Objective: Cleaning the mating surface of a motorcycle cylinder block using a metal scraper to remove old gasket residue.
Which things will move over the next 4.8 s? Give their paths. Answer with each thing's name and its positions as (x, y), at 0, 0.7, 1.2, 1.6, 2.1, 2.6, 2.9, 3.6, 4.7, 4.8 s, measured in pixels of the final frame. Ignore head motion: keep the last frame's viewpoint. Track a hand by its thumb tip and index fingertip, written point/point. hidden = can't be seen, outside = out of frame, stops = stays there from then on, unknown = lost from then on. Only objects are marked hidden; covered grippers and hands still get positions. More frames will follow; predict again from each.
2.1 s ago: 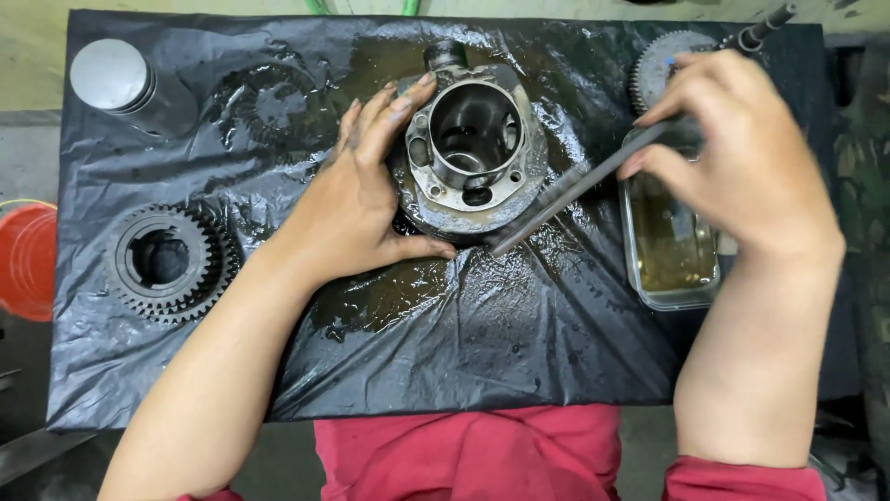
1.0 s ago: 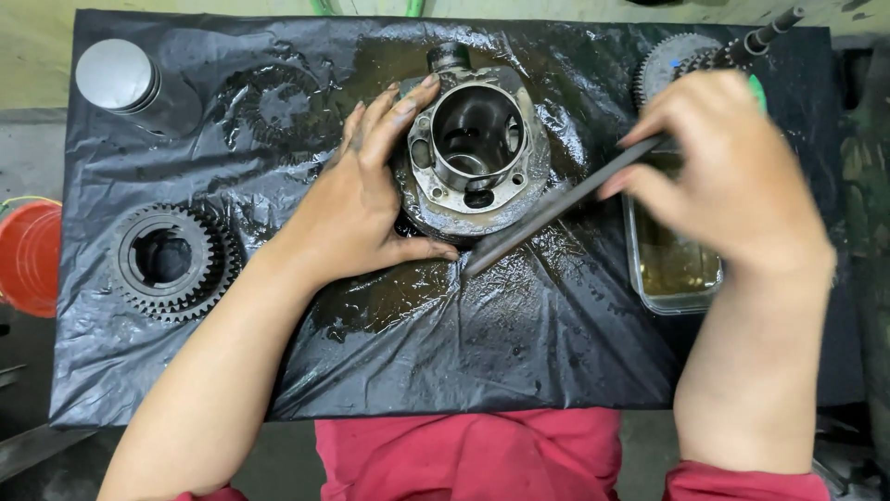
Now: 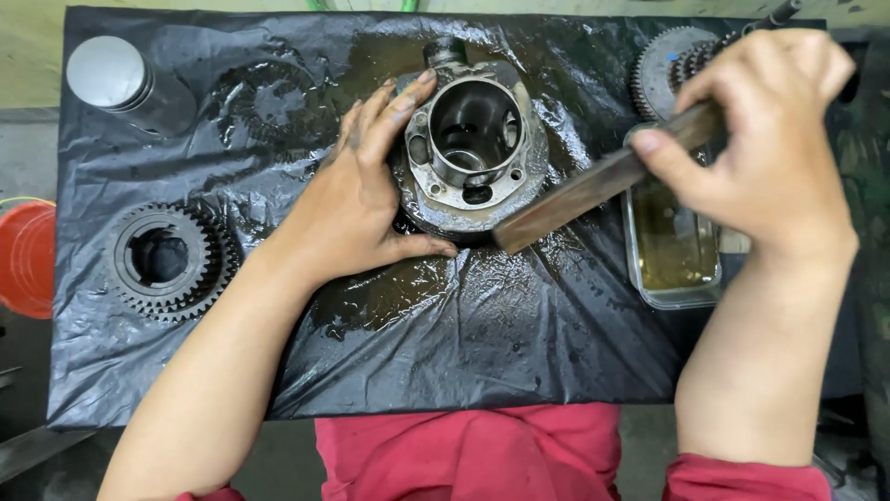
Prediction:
wooden-handled wire brush: (619, 171) (568, 191) (514, 223) (506, 249) (510, 241) (568, 203) (571, 193) (617, 172) (598, 164) (560, 181)
left hand: (459, 257)/(405, 97) (453, 255)/(407, 103) (458, 236)/(408, 102) (357, 186)/(406, 89) (350, 196)/(404, 89) (456, 252)/(407, 104) (459, 255)/(409, 100) (459, 258)/(411, 100) (460, 258)/(412, 102) (449, 260)/(413, 102)
right hand: (635, 144)/(689, 114) (586, 162)/(653, 161) (542, 240)/(615, 206) (538, 265)/(598, 231) (534, 257)/(606, 230) (586, 221)/(645, 160) (593, 199)/(638, 139) (658, 152)/(676, 123) (628, 138)/(678, 113) (592, 159)/(639, 129)

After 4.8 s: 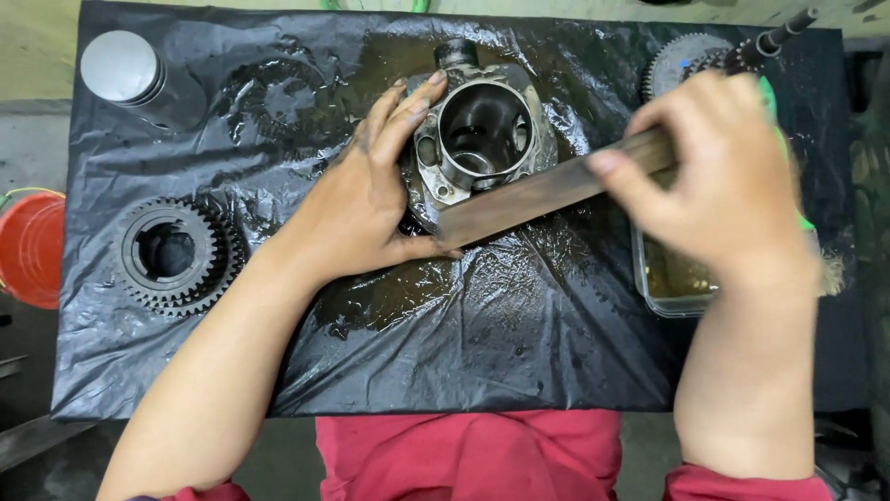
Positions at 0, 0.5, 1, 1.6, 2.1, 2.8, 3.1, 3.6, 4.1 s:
wooden-handled wire brush: (567, 184) (525, 210) (511, 219) (580, 216) (606, 176) (594, 177) (537, 198) (511, 206) (541, 201)
left hand: (453, 261)/(421, 102) (462, 255)/(417, 100) (462, 256)/(394, 84) (452, 252)/(369, 78) (452, 253)/(380, 75) (451, 251)/(383, 75) (453, 249)/(381, 76) (451, 250)/(381, 73) (435, 232)/(389, 82)
right hand: (600, 162)/(648, 132) (560, 206)/(629, 211) (548, 221)/(613, 241) (617, 202)/(691, 243) (641, 166)/(677, 147) (622, 158)/(655, 147) (567, 177)/(611, 176) (541, 187)/(598, 204) (566, 183)/(620, 176)

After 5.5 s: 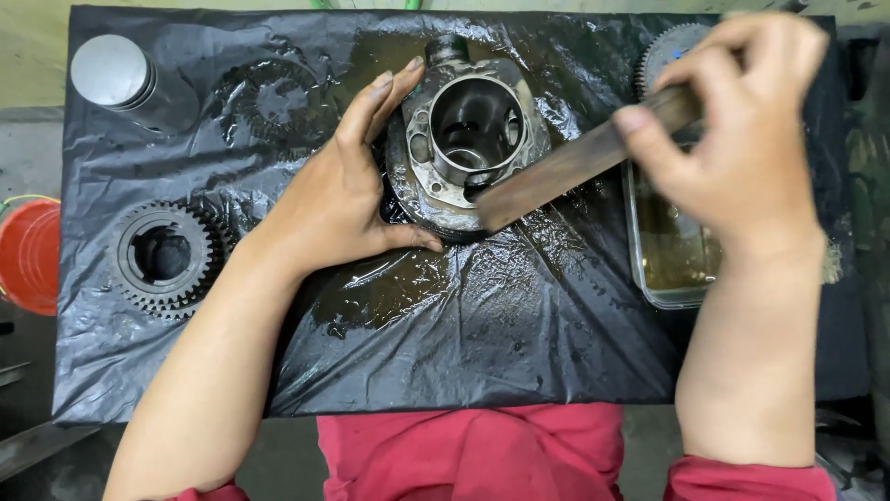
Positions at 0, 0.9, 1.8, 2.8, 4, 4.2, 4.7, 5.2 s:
wooden-handled wire brush: (598, 150) (611, 144) (604, 152) (645, 128) (614, 156) (632, 144) (609, 170) (597, 176)
right hand: (621, 114)/(666, 84) (640, 115)/(663, 97) (634, 126)/(645, 106) (677, 95)/(705, 88) (637, 128)/(654, 124) (664, 113)/(683, 105) (627, 162)/(660, 125) (616, 179)/(658, 135)

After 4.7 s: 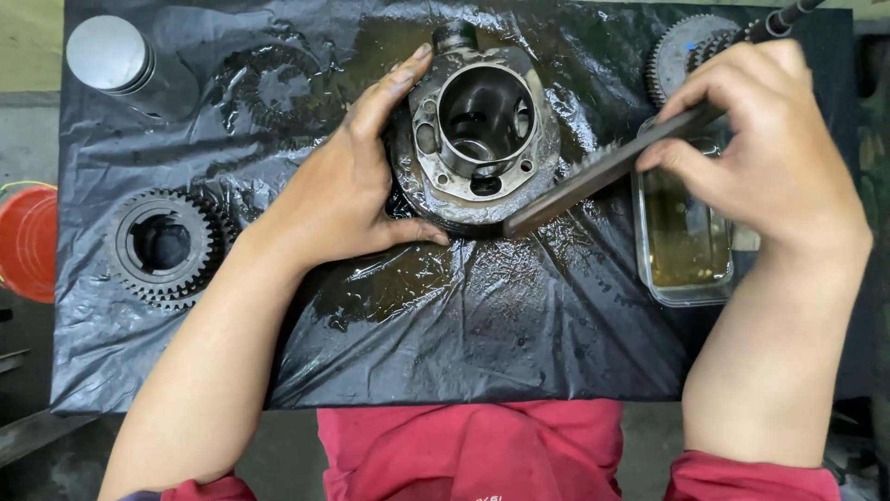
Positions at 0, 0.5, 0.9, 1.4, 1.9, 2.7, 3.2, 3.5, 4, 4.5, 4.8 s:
wooden-handled wire brush: (619, 164) (606, 170) (607, 174) (576, 195) (561, 197) (571, 191) (564, 196) (600, 178) (539, 203) (544, 198) (524, 197)
left hand: (453, 249)/(405, 72) (453, 246)/(408, 72) (453, 247)/(408, 68) (453, 249)/(408, 73) (452, 248)/(407, 73) (453, 248)/(408, 73) (450, 249)/(408, 74) (452, 251)/(410, 73) (442, 238)/(404, 78) (431, 237)/(403, 74) (409, 212)/(409, 81)
right hand: (638, 157)/(673, 118) (626, 173)/(670, 129) (625, 182)/(664, 138) (591, 204)/(627, 152) (576, 207)/(608, 158) (588, 194)/(615, 149) (578, 196)/(604, 156) (619, 179)/(650, 140) (552, 202)/(588, 148) (559, 184)/(616, 147) (543, 171)/(601, 145)

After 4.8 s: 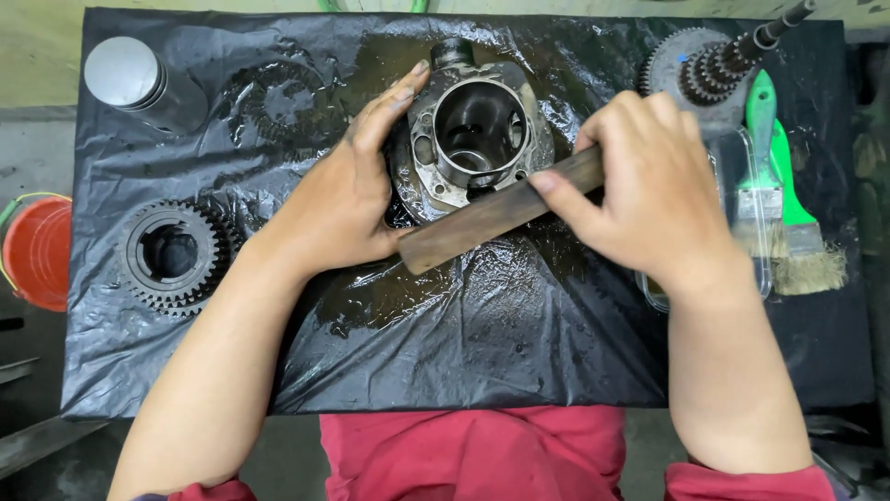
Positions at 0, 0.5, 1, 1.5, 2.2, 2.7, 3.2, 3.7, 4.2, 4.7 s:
wooden-handled wire brush: (517, 205) (531, 196) (536, 194) (540, 195) (566, 186) (553, 184) (538, 191) (533, 193) (529, 202) (552, 199)
left hand: (407, 220)/(404, 96) (426, 243)/(406, 86) (435, 239)/(406, 95) (442, 245)/(404, 97) (449, 254)/(406, 91) (449, 249)/(409, 94) (436, 243)/(406, 88) (439, 239)/(404, 88) (441, 233)/(405, 93) (443, 248)/(405, 93)
right hand: (535, 180)/(592, 154) (546, 170)/(606, 143) (551, 167)/(600, 142) (556, 161)/(612, 157) (571, 172)/(644, 155) (551, 172)/(624, 141) (542, 168)/(611, 152) (531, 178)/(602, 152) (525, 183)/(593, 168) (546, 204)/(612, 147)

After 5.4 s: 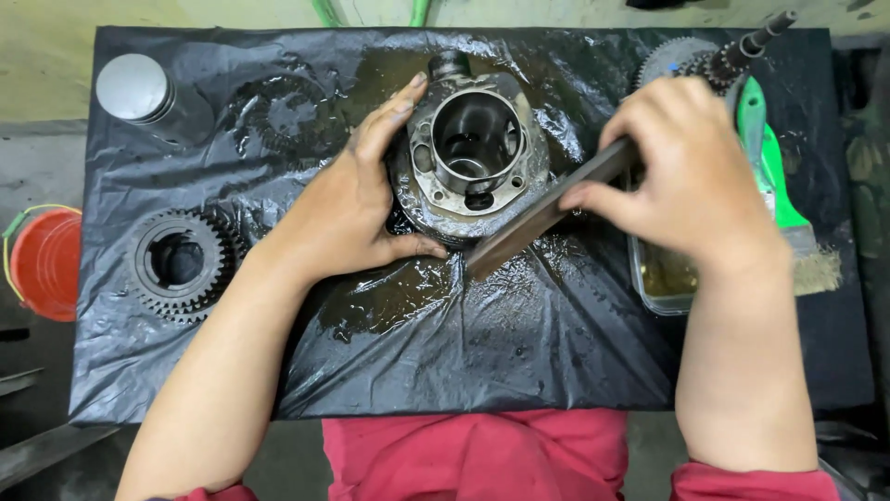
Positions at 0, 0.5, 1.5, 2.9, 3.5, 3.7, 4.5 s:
wooden-handled wire brush: (567, 198) (560, 207) (561, 201) (509, 233) (496, 231) (517, 236) (531, 244)
left hand: (451, 259)/(408, 106) (451, 258)/(411, 103) (451, 256)/(411, 104) (433, 247)/(403, 105) (445, 256)/(389, 89) (442, 250)/(381, 88) (433, 254)/(399, 80)
right hand: (563, 207)/(612, 148) (551, 226)/(601, 145) (550, 214)/(618, 148) (538, 229)/(604, 237) (528, 240)/(586, 255) (553, 265)/(610, 272) (574, 267)/(620, 280)

